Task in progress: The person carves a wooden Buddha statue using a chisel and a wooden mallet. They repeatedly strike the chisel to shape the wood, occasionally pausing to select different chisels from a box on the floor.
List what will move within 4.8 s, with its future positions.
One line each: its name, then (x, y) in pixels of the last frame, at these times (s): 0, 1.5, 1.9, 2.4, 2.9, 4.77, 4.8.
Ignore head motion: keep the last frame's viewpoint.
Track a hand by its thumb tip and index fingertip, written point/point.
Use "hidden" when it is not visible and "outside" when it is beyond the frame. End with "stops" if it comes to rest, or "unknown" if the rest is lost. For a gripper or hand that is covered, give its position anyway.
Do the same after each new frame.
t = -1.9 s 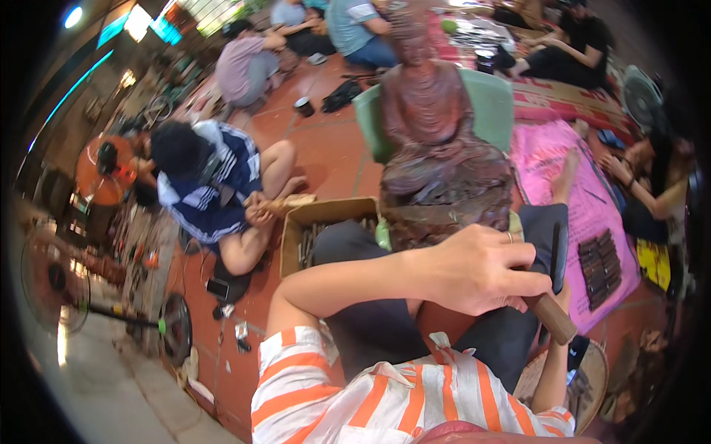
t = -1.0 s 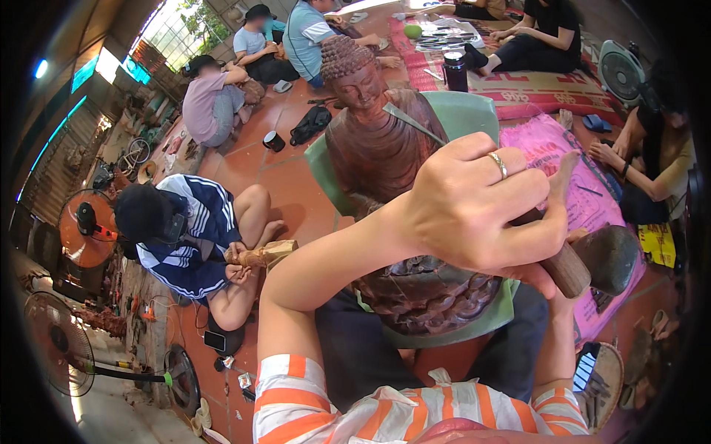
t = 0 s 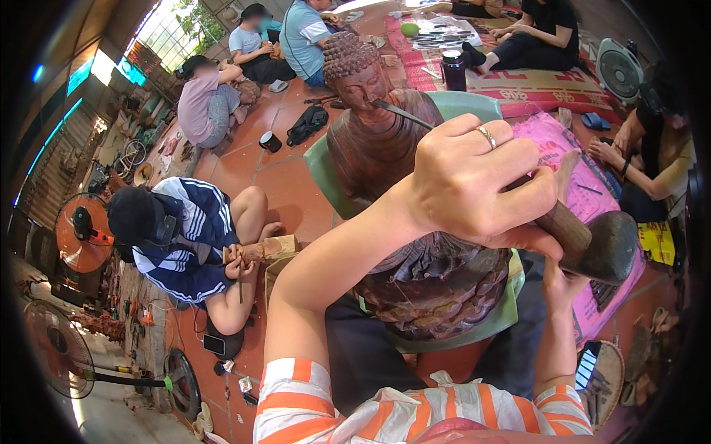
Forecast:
wooden-handled chisel: (531, 200) (559, 163) (545, 187) (532, 181) (532, 180) (562, 135) (568, 140)
dark wooden mallet: (601, 249) (621, 201) (625, 227) (612, 230) (614, 231) (614, 193) (617, 194)
left hand: (560, 250)/(538, 176) (586, 211)/(546, 132) (584, 236)/(551, 181) (571, 223)/(540, 172) (572, 225)/(542, 165) (596, 182)/(544, 133) (599, 188)/(547, 138)
right hand: (547, 242)/(565, 223) (576, 207)/(579, 208) (558, 230)/(581, 210) (557, 232)/(571, 215) (556, 230)/(572, 211) (567, 206)/(572, 207) (567, 208)/(572, 206)

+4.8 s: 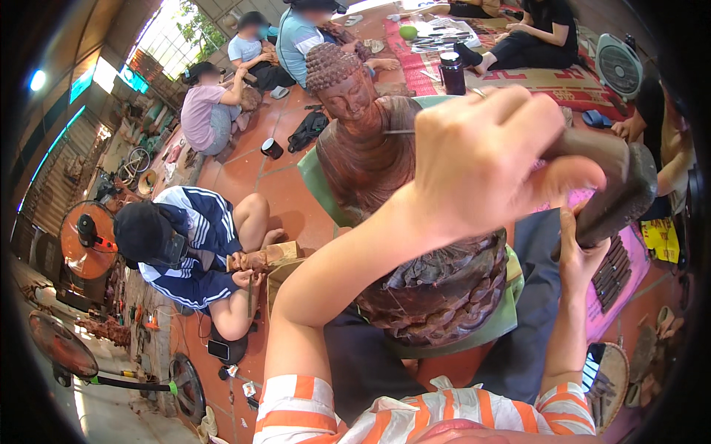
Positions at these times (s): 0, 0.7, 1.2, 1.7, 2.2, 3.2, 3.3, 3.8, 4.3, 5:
wooden-handled chisel: (559, 144) (495, 330) (376, 402) (397, 341) (291, 273) (318, 236) (314, 236) (314, 235) (319, 234) (303, 228)
dark wooden mallet: (618, 196) (563, 323) (500, 405) (531, 395) (508, 340) (404, 383) (403, 384) (399, 385) (383, 391) (328, 390)
left hand: (594, 194)/(537, 143) (495, 354)/(485, 294) (358, 418)/(370, 370) (451, 373)/(455, 368) (345, 208)/(335, 197) (350, 156)/(337, 157) (351, 156)/(338, 156) (350, 154)/(338, 155) (353, 153)/(341, 153) (338, 152)/(332, 150)
right hand: (566, 212)/(571, 210) (498, 336)/(513, 309) (462, 397)/(479, 389) (475, 378)/(497, 373) (480, 354)/(486, 342) (430, 380)/(428, 365) (429, 381)/(426, 366) (427, 384)/(424, 367) (417, 386)/(408, 366) (369, 421)/(339, 363)

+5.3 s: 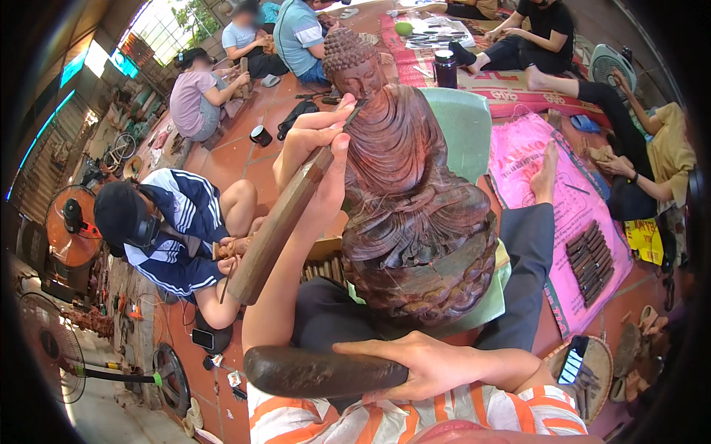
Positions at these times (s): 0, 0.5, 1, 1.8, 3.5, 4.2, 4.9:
wooden-handled chisel: (295, 198) (315, 203) (315, 203) (314, 200) (309, 215) (310, 207) (314, 204)
dark wooden mallet: (330, 373) (340, 367) (335, 372) (329, 347) (412, 349) (400, 356) (385, 371)
right hand: (370, 401)/(339, 344) (377, 393)/(351, 344) (373, 395)/(344, 346) (365, 390)/(337, 335) (426, 388)/(414, 349) (417, 390)/(404, 351) (406, 396)/(387, 356)

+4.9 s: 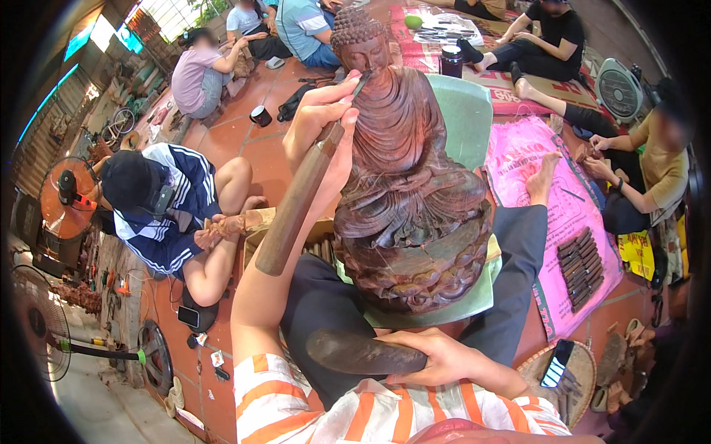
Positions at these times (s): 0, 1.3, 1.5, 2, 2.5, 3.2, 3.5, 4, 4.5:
wooden-handled chisel: (310, 174) (312, 173) (318, 173) (315, 173) (313, 174) (302, 170) (282, 159) (249, 157) (231, 105)
dark wooden mallet: (369, 354) (323, 336) (323, 338) (323, 340) (319, 340) (311, 339) (303, 314) (346, 345) (453, 296)
left hand: (356, 107)/(347, 105) (359, 106)/(348, 105) (360, 107)/(350, 107) (359, 108)/(349, 109) (359, 107)/(350, 109) (355, 103)/(347, 102) (344, 100)/(335, 99) (316, 111)/(314, 114) (307, 92)/(306, 95)
right hand: (389, 382)/(372, 339) (353, 373)/(336, 328) stops

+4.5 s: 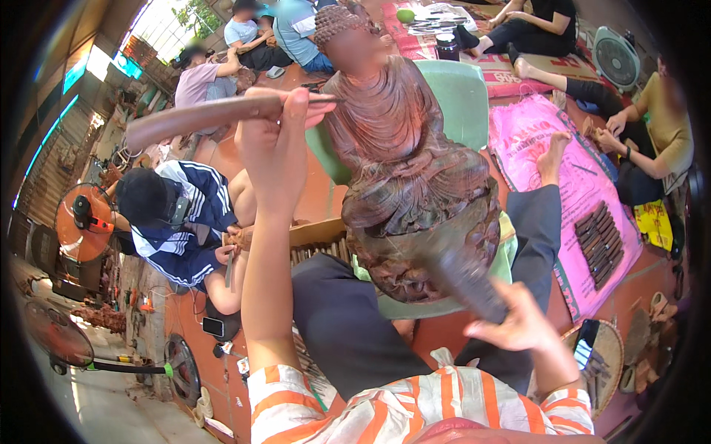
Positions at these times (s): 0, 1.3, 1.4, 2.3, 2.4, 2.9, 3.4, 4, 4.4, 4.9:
wooden-handled chisel: (231, 111) hidden hidden (335, 64) (336, 65) (201, 127) (218, 87) (310, 1) (372, 17) (363, 30)
dark wooden mallet: (467, 277) (410, 71) (390, 78) (336, 6) (353, 19) (551, 116) (558, 167) (549, 148) (585, 122) (544, 68)
left hand: (300, 91)/(300, 94) (312, 78)/(316, 67) (307, 78)/(311, 69) (336, 61)/(326, 62) (337, 62)/(327, 64) (257, 123)/(260, 124) (294, 79)/(294, 84) (361, 44)/(345, 40) (367, 54)/(366, 44) (361, 58)/(359, 48)
right hand: (466, 336)/(465, 287) (558, 179)/(563, 83) (540, 171)/(527, 73) (473, 152)/(394, 76) (475, 147)/(405, 73) (576, 174)/(583, 119) (557, 216)/(571, 181) (558, 205)/(575, 166) (586, 161)/(626, 119) (589, 118)/(630, 90)

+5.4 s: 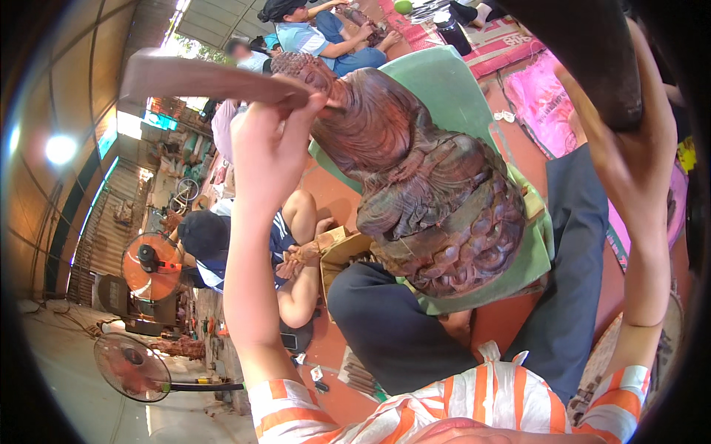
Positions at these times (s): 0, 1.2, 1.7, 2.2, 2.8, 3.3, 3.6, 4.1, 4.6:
wooden-handled chisel: (235, 84) (208, 163) (236, 84) (221, 64) (301, 64) (225, 183) (260, 293) (361, 366) (376, 364)
dark wooden mallet: (589, 50) (577, 197) (536, 118) (433, 90) (436, 29) (584, 117) (591, 229) (588, 261) (589, 261)
left hand: (306, 105)/(299, 106) (267, 143)/(269, 145) (306, 83)/(300, 87) (306, 105)/(300, 93) (317, 82)/(311, 80) (285, 184)/(283, 186) (287, 295)/(286, 294) (375, 372)/(371, 372) (393, 381)/(389, 382)
right hand: (581, 84)/(591, 21) (580, 235)/(586, 213) (567, 184)/(570, 125) (568, 159)/(570, 82) (577, 84)/(559, 4) (614, 171)/(617, 122) (595, 262)/(605, 237) (577, 266)/(582, 264) (578, 263)/(583, 264)

